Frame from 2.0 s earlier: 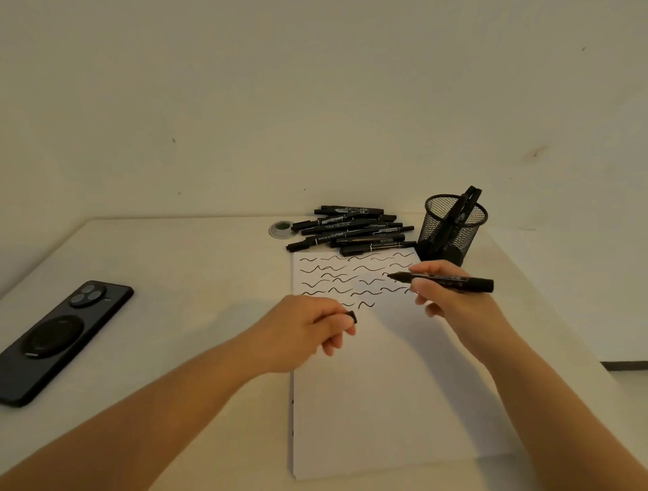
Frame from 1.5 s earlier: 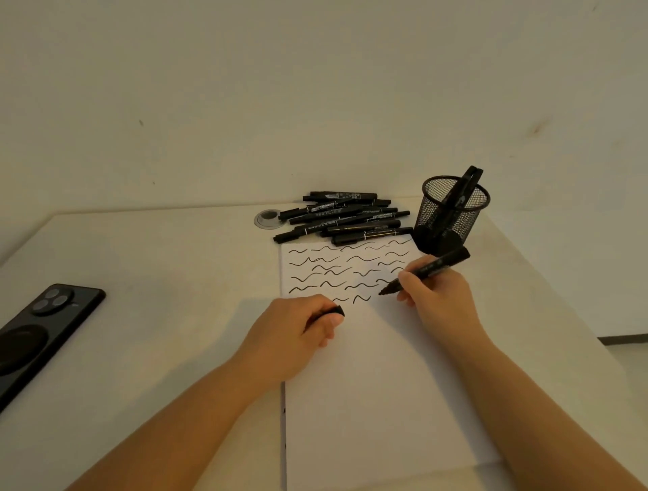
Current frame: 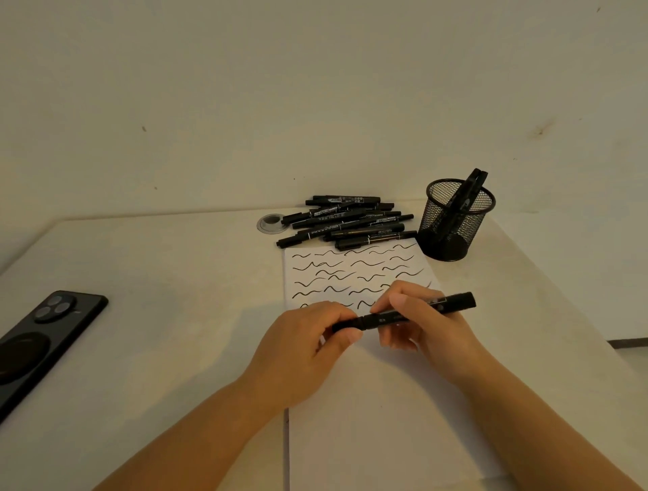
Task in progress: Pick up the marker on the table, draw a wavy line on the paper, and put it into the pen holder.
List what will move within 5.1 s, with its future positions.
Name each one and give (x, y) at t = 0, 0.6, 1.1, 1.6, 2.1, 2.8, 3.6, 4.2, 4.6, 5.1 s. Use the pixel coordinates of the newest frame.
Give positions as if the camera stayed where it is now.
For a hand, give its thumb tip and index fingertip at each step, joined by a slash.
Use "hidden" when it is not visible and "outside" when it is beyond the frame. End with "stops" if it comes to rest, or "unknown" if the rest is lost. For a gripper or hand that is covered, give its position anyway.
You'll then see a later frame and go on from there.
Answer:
black marker: (407, 314) (425, 324) (421, 318) (364, 277) (514, 142) (468, 187) (477, 209) stops
black marker: hidden hidden hidden hidden hidden (344, 210) (382, 203) (440, 317) (539, 295) (469, 277)
left hand: (360, 326)/(363, 326) (376, 340)/(372, 358) (369, 334)/(380, 352) (334, 256)/(339, 267) (339, 192)/(339, 184) (322, 201)/(320, 197) (351, 220)/(352, 217) (392, 327)/(386, 334) (336, 311)/(348, 331) (361, 313)/(364, 321)
right hand: (384, 296)/(372, 316) (392, 314)/(392, 339) (389, 306)/(382, 332) (372, 292)/(365, 280) (492, 147)/(509, 133) (458, 187)/(478, 175) (430, 216)/(428, 221) (410, 297)/(409, 325) (500, 281)/(498, 299) (438, 275)/(437, 281)

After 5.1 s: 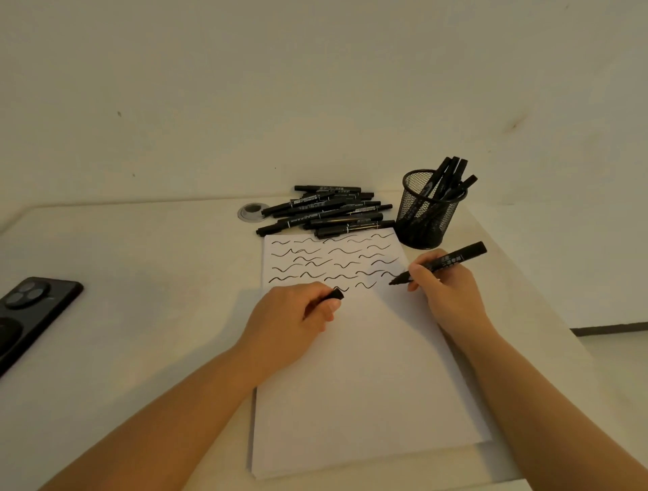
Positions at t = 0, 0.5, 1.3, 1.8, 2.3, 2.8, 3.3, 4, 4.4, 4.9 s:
black marker: (438, 263) (469, 259) (388, 266) (373, 288) (381, 294) (385, 300) (357, 287) (390, 204) (440, 168) (432, 181)
left hand: (335, 298)/(338, 306) (334, 300)/(339, 305) (329, 298)/(335, 291) (336, 302)/(340, 299) (337, 310)/(345, 329) (338, 318)/(342, 347) (322, 292)/(330, 296) (341, 218)/(340, 245) (291, 201)/(295, 198) (298, 207)/(299, 203)
right hand: (411, 263)/(409, 268) (437, 250)/(437, 252) (369, 256)/(362, 269) (347, 267)/(358, 293) (349, 282)/(362, 304) (347, 293)/(353, 316) (346, 269)/(348, 285) (378, 211)/(376, 191) (439, 164)/(444, 138) (423, 183)/(422, 156)

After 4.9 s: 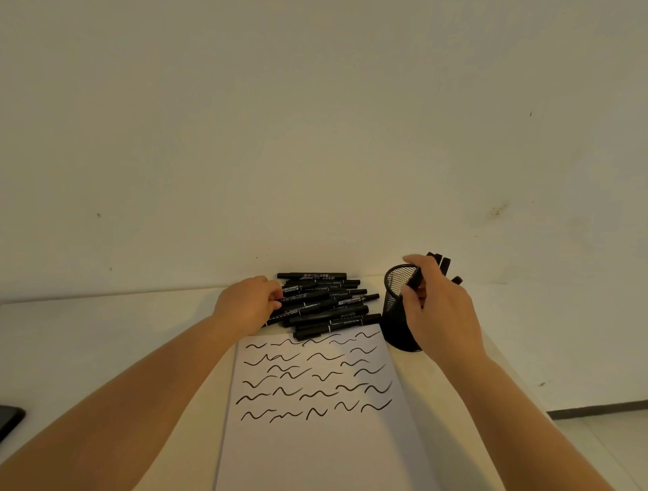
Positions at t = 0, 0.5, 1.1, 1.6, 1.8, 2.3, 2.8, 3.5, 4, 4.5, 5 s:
black marker: (302, 298) (300, 301) (317, 318) (302, 433) (302, 454) (416, 432) (334, 403) (281, 420) (300, 417) (270, 448) (266, 489)
left hand: (279, 298)/(281, 292) (277, 298)/(280, 293) (290, 337)/(298, 329) (250, 454)/(260, 429) outside/(242, 470) (184, 476)/outside outside outside outside outside outside
right hand: (405, 285)/(402, 257) (402, 294)/(402, 273) (321, 345)/(325, 331) (278, 403)/(269, 437) (267, 430)/(262, 484) (361, 424)/(368, 457) (296, 405)/(291, 410) (255, 427)/(249, 433) (277, 416)/(263, 430) (245, 449)/(235, 465) (248, 465)/outside

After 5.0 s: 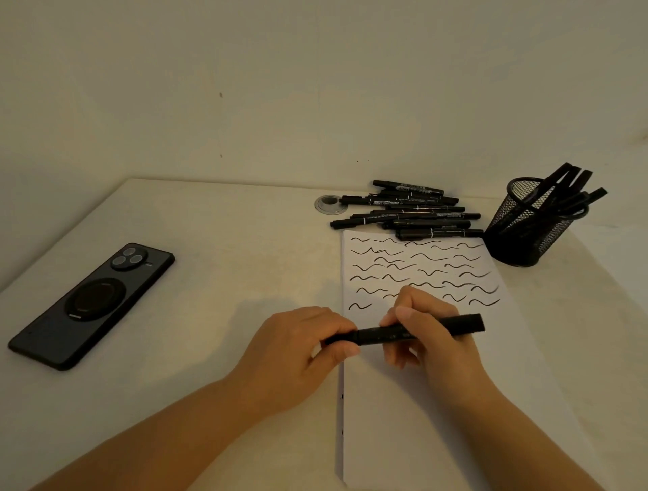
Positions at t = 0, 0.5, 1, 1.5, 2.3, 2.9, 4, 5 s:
black marker: (405, 332) (418, 346) (388, 317) (405, 284) (602, 166) (559, 192) hidden hidden
black marker: (408, 188) (408, 188) (408, 188) (408, 188) (408, 188) (408, 191) (448, 279) (488, 286)
left hand: (358, 338)/(355, 341) (362, 351)/(371, 382) (336, 312)/(348, 323) (387, 272)/(397, 277) (385, 174)/(387, 170) (382, 187)/(376, 189) (388, 276)/(396, 276) (318, 291)/(327, 315)
right hand: (395, 309)/(388, 336) (401, 325)/(396, 354) (401, 300)/(397, 320) (394, 294)/(389, 290) (597, 160)/(614, 147) (537, 194)/(545, 173) (428, 255)/(417, 280) (436, 281)/(440, 279)

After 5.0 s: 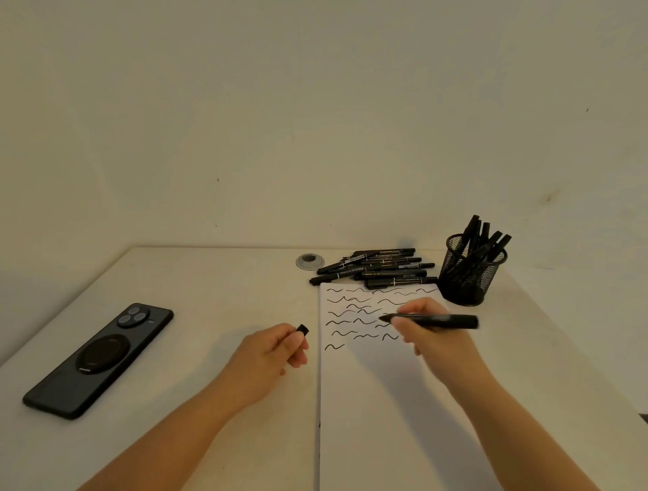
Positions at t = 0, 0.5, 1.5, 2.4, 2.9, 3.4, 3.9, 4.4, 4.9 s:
black marker: (430, 320) (387, 323) (391, 327) (388, 349) (396, 364) (356, 334) (389, 308) (493, 218) (490, 233)
left hand: (297, 334)/(305, 353) (312, 339)/(324, 353) (326, 357)/(328, 362) (347, 357)/(347, 366) (344, 370)/(344, 401) (318, 326)/(323, 341) (379, 296)/(380, 300) (356, 255)/(360, 255) (365, 261)/(366, 259)
right hand: (392, 319)/(394, 317) (365, 327)/(361, 331) (374, 320)/(367, 330) (370, 337)/(364, 358) (366, 354)/(367, 378) (369, 322)/(372, 337) (384, 320)/(379, 305) (485, 216)/(497, 207) (480, 236)/(507, 193)

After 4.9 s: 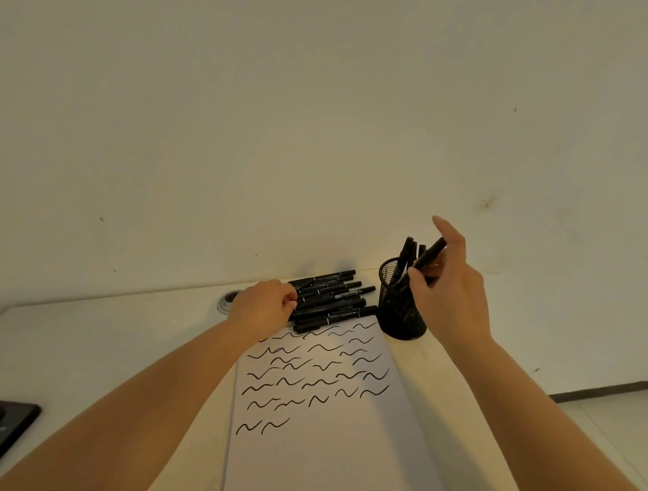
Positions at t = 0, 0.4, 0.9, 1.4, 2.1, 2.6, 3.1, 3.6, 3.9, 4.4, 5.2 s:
black marker: (420, 263) (415, 276) hidden hidden hidden hidden hidden hidden hidden hidden hidden
black marker: (326, 308) (326, 308) (321, 295) (348, 386) (354, 460) (359, 385) (348, 393) (347, 397) (337, 405) (312, 416) (315, 433)
left hand: (295, 297)/(298, 292) (307, 310)/(305, 301) (292, 296)/(289, 297) (297, 394)/(300, 398) outside (259, 421)/(267, 422) (254, 417)/(268, 425) (264, 433)/(272, 427) (271, 440)/(278, 431) (265, 433)/(272, 423) (259, 448)/(270, 468)
right hand: (410, 267)/(432, 219) (403, 280)/(401, 255) (405, 293)/(407, 266) (316, 366)/(304, 383) (337, 448)/(326, 467) (336, 377)/(330, 385) (326, 389)/(324, 406) (320, 393)/(316, 403) (306, 404)/(304, 411) (289, 419)/(291, 418) (286, 448)/(288, 438)

